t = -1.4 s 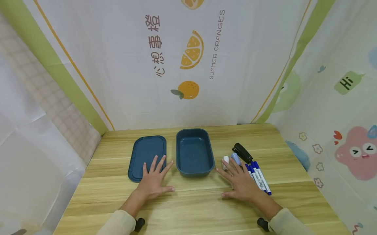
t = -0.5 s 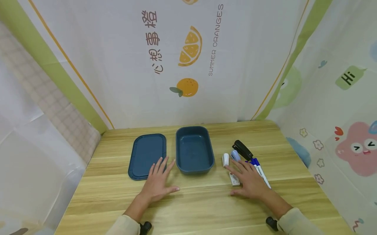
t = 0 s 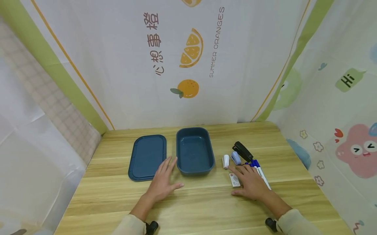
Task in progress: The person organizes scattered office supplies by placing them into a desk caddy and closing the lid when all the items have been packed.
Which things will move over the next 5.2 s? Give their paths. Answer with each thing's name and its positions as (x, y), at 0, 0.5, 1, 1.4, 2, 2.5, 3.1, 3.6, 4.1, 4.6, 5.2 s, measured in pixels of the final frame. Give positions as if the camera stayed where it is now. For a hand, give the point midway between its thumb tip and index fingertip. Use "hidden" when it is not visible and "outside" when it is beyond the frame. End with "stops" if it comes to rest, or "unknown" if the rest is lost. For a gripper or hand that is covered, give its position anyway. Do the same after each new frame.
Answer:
small white eraser: (234, 180) (234, 180) (234, 180) (234, 180) (233, 178) (230, 173) (222, 162) (212, 157) (209, 156) (208, 158) (203, 164)
left hand: (177, 171) (176, 167) (178, 163) stops
right hand: (227, 180) (227, 180) (227, 181) (227, 182) (225, 180) (223, 174) (215, 163) (206, 158) (203, 157) stops

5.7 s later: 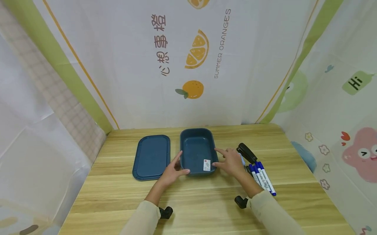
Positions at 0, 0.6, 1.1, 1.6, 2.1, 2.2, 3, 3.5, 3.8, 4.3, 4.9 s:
right hand: (211, 157) (221, 161) (232, 165) (242, 168) (253, 168) (254, 169) (260, 172) stops

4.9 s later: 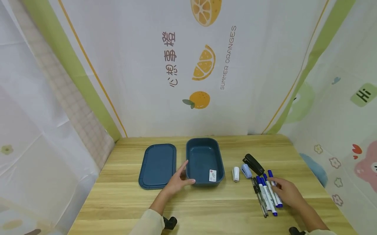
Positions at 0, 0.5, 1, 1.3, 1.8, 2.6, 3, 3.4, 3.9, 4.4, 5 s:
white marker with blue cap: (275, 189) (264, 180) (252, 175) (243, 170) (236, 170) (222, 162) (215, 162) (208, 163) (204, 164) (199, 165) (192, 168)
right hand: (266, 183) (256, 175) (245, 171) (236, 166) (229, 165) (216, 158) (208, 157) (201, 159) (196, 160) stops

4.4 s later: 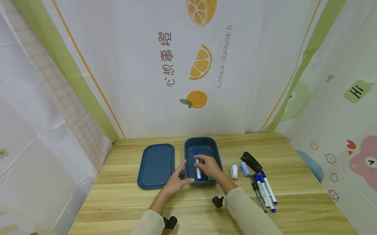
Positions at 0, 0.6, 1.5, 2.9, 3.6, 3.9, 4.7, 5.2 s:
white marker with blue cap: (198, 164) (190, 168) stops
right hand: (191, 161) (192, 160) (209, 159) (249, 175) (261, 182) (263, 184) (261, 184) (264, 181)

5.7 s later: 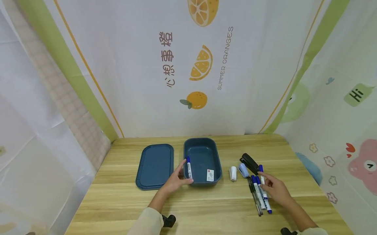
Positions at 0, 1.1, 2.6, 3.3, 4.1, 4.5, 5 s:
white marker with blue cap: (263, 183) (235, 171) (207, 164) (203, 166) (202, 170) stops
right hand: (257, 179) (229, 170) (201, 163) (196, 166) (197, 165) (202, 165) (208, 168)

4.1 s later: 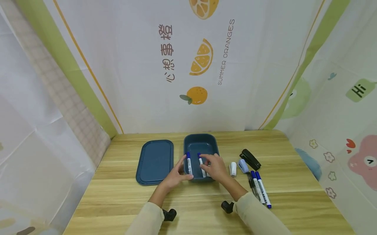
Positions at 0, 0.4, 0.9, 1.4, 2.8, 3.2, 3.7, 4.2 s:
right hand: (197, 161) (202, 161) (208, 164) (218, 168) (251, 177) (255, 179) stops

